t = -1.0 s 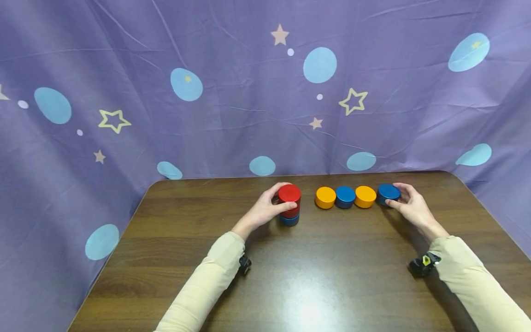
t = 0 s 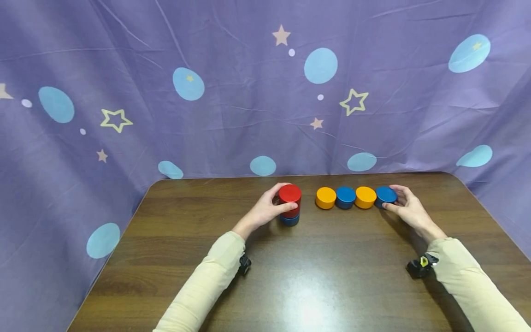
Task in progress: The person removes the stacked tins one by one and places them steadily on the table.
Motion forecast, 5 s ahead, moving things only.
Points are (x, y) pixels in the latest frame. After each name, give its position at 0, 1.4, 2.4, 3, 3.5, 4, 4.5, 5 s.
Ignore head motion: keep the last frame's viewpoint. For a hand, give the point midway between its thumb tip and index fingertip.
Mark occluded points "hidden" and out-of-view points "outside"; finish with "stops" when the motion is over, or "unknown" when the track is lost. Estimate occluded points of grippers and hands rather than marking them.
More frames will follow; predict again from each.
red round tin: (290, 196) (290, 196) (290, 196) (290, 196) (290, 195) (301, 193) (330, 190) (357, 190)
right hand: (381, 194) (342, 193) (310, 199) (294, 196) (285, 194) (296, 191) (326, 188) (351, 188)

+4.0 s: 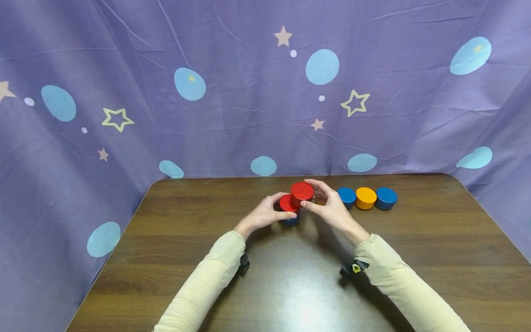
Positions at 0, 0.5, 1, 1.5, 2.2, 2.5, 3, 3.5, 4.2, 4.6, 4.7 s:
red round tin: (302, 194) (331, 191) (357, 191) (373, 190) (395, 191) (402, 191) (410, 192) (413, 194) (408, 198) stops
right hand: (297, 191) (327, 188) (352, 189) (368, 188) (390, 190) (397, 190) (406, 191) (407, 192) (403, 196) stops

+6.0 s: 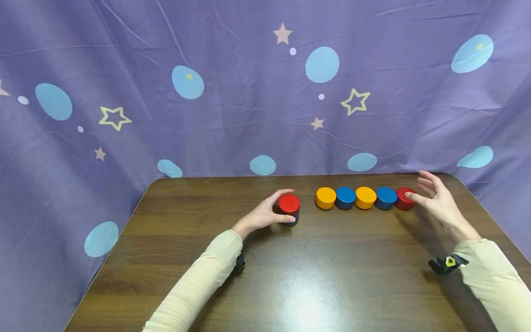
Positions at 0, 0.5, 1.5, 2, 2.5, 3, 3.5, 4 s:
red round tin: (289, 205) (289, 205) (289, 205) (289, 205) (290, 205) (293, 204) (303, 207) (318, 206)
right hand: (406, 180) (385, 183) (332, 203) (305, 206) (286, 203) (287, 203) (297, 205) (312, 205)

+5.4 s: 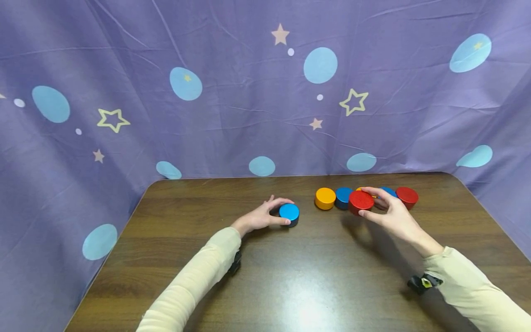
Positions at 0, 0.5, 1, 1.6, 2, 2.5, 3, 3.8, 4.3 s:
red round tin: (362, 202) (387, 193) (416, 191) (431, 190) (435, 190) (432, 195) (427, 198) stops
right hand: (354, 200) (381, 190) (408, 188) (424, 187) (426, 188) (427, 194) (422, 195) (421, 195) (427, 192)

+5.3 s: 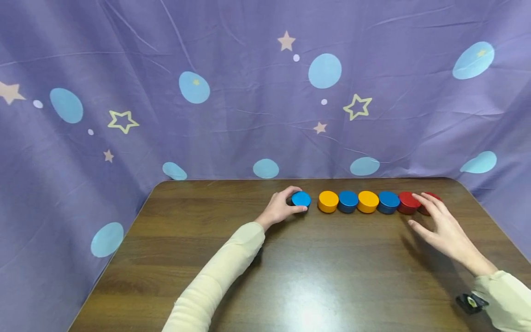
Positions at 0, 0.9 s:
right hand: (404, 209) (376, 226)

